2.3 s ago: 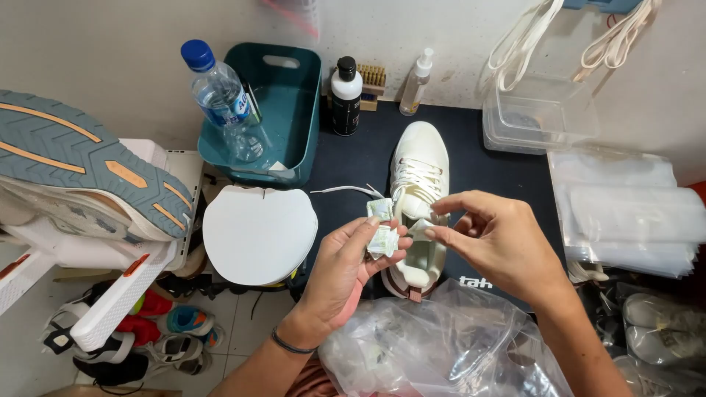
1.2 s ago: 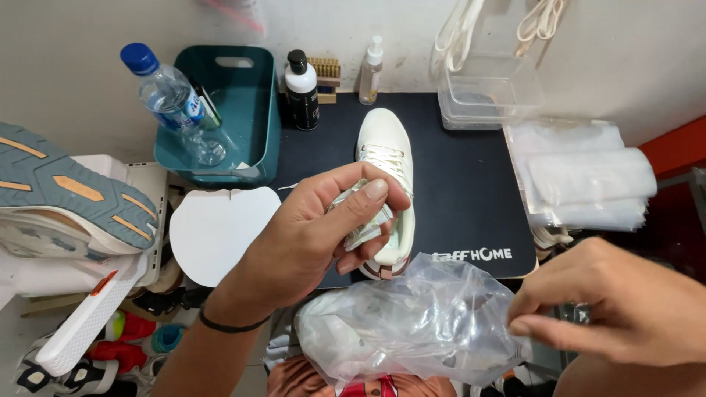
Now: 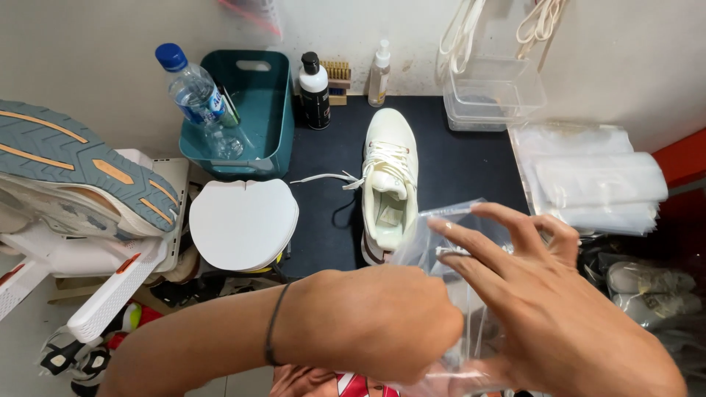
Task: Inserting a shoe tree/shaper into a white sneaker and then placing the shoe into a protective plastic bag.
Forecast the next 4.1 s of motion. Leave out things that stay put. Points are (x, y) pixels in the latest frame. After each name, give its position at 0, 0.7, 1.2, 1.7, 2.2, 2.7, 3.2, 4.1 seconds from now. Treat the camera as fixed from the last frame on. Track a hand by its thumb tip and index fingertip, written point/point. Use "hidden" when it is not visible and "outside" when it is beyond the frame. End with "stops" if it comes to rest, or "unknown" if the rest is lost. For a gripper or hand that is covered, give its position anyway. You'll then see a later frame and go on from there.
white sneaker: (389, 182) (389, 182) (397, 168) (433, 130) (431, 138) (420, 142) (404, 151) (394, 155)
clear plastic bag: (458, 292) (399, 303) stops
left hand: (423, 344)/(405, 344) (364, 261)/(379, 237) (386, 210)/(389, 197) (400, 128)/(411, 118) (396, 118)/(372, 129) (400, 114)/(387, 133) (413, 152)/(398, 152) (282, 244)/(252, 203)
right hand: (440, 360)/(445, 273) (438, 217)/(444, 248) (409, 234)/(415, 178) (437, 176)/(484, 104) (434, 174)/(471, 103) (436, 189)/(481, 129) (426, 202)/(462, 161) (275, 194)/(275, 175)

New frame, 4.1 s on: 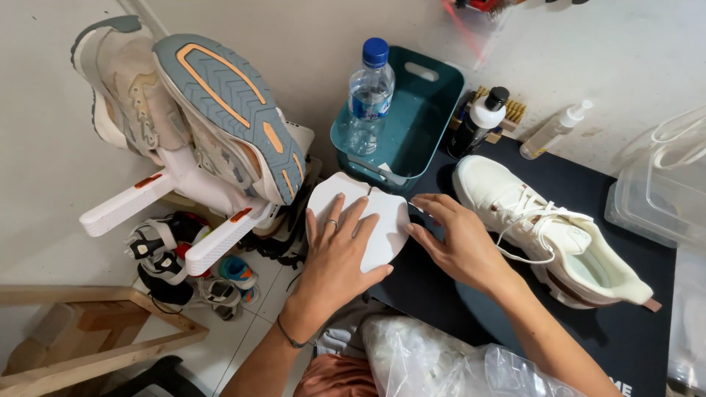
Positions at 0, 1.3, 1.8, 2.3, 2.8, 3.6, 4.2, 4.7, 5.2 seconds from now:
white cardboard shoe shaper: (357, 223) (358, 225) (361, 224) (363, 222) (361, 221) (520, 201) (684, 144) outside (682, 154)
left hand: (386, 270)/(375, 217) (390, 271)/(372, 225) (393, 266)/(383, 247) (392, 255)/(395, 248) (389, 251)/(389, 239) (540, 296)/(533, 254) (663, 113)/(609, 65) (674, 150)/outside outside
right hand: (409, 226)/(412, 203) (387, 238)/(409, 212) (410, 218)/(413, 214) (416, 217)/(419, 210) (409, 245)/(410, 212) (566, 195)/(539, 174) outside outside outside

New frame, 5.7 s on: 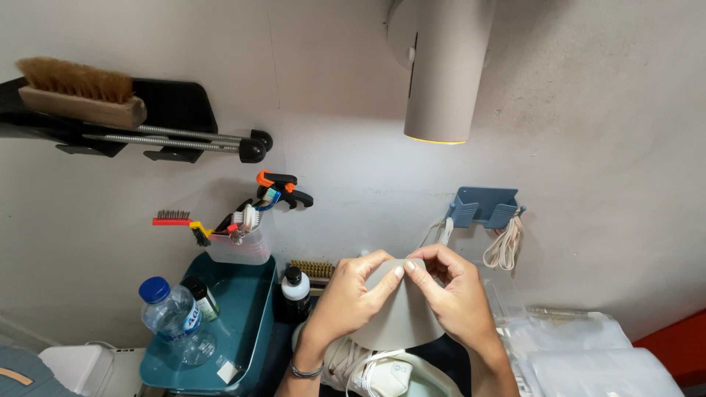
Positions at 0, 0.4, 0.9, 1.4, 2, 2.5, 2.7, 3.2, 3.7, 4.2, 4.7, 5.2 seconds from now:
white cardboard shoe shaper: (398, 307) (396, 294) (395, 293) (393, 295) (394, 296) (396, 292) (395, 292) (397, 289) (396, 292) (402, 295) (407, 299) (397, 283)
left hand: (401, 268)/(398, 282) (396, 259)/(396, 266) (394, 257)/(396, 264) (391, 257)/(395, 269) (389, 260)/(393, 269) (391, 262)/(362, 282) (391, 262)/(368, 284) (390, 262)/(384, 278) (390, 261)/(392, 270) (392, 266)/(398, 272) (398, 270)/(404, 276) (391, 264)/(387, 276)
right hand: (409, 266)/(409, 266) (405, 258)/(404, 261) (405, 256)/(405, 262) (403, 261)/(406, 263) (400, 264)/(406, 270) (402, 263)/(407, 267) (405, 263)/(411, 270) (402, 264)/(415, 273) (401, 265)/(407, 266) (413, 254)/(411, 261) (423, 252)/(419, 268) (401, 262)/(405, 266)

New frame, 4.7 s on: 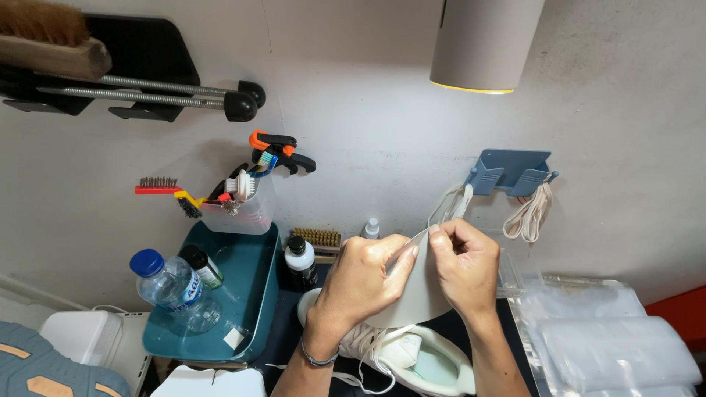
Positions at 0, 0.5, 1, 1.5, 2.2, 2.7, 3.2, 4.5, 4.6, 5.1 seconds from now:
white cardboard shoe shaper: (418, 281) (408, 265) (408, 259) (411, 257) (406, 251) (407, 252) (407, 243) (412, 241) (411, 240) (409, 235)
left hand: (410, 251)/(416, 257) (402, 245)/(398, 258) (398, 243)/(393, 258) (400, 246)/(398, 258) (396, 241)/(395, 254) (394, 243)/(394, 253) (401, 249)/(390, 264) (392, 243)/(386, 266) (389, 242)/(383, 264) (395, 244)/(386, 260)
right hand: (437, 229)/(432, 246) (413, 241)/(417, 245) (415, 240)/(421, 243) (410, 244)/(420, 241) (404, 240)/(410, 238) (401, 244)/(410, 243) (409, 235)/(421, 232) (409, 241)/(420, 235) stops

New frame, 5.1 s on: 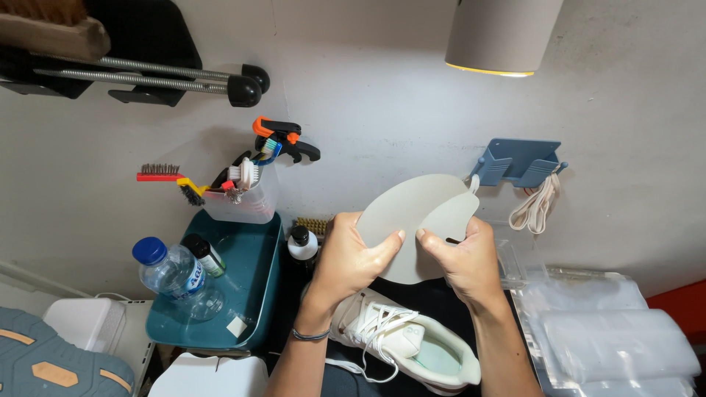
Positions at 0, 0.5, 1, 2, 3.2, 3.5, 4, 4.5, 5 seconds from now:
white cardboard shoe shaper: (416, 225) (418, 224) (422, 221) (423, 213) (426, 207) (425, 204) (422, 199) stops
left hand: (403, 234)/(393, 250) (397, 234)/(390, 253) (412, 239)/(397, 251) (409, 230)/(397, 243) (395, 237)/(385, 256) (393, 234)/(379, 257) (395, 238)/(378, 261) (397, 241)/(383, 263) (399, 237)/(390, 260)
right hand: (415, 232)/(427, 228) (409, 236)/(421, 232) (412, 232)/(427, 220) (410, 231)/(422, 221) (407, 236)/(418, 228) (401, 237)/(411, 230) (401, 245)/(409, 233) (397, 247)/(403, 234) (404, 254)/(409, 240)

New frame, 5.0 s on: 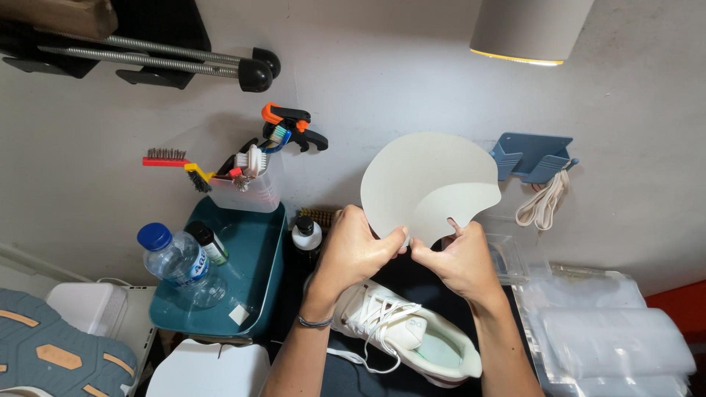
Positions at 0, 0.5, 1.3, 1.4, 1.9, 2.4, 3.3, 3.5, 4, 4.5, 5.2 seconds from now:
white cardboard shoe shaper: (428, 187) (428, 195) (437, 280) (439, 280) (431, 269) (419, 256) (427, 259) (428, 260) (426, 269) (430, 278) (440, 241)
left hand: (406, 229)/(397, 252) (401, 208)/(381, 204) (425, 359)/(438, 203) (431, 359)/(435, 202) (428, 341)/(430, 205) (418, 323)/(417, 200) (437, 324)/(422, 203) (438, 325)/(436, 224) (435, 329)/(430, 227) (435, 338)/(430, 208) (425, 306)/(384, 188)
right hand: (409, 247)/(414, 233) (429, 232)/(427, 221) (448, 248)/(425, 222) (443, 251)/(429, 218) (466, 263)/(440, 254) (457, 253)/(447, 238) (448, 305)/(432, 234) (447, 314)/(430, 239) (444, 311)/(429, 274) (443, 312)/(422, 283) (459, 278)/(463, 252)

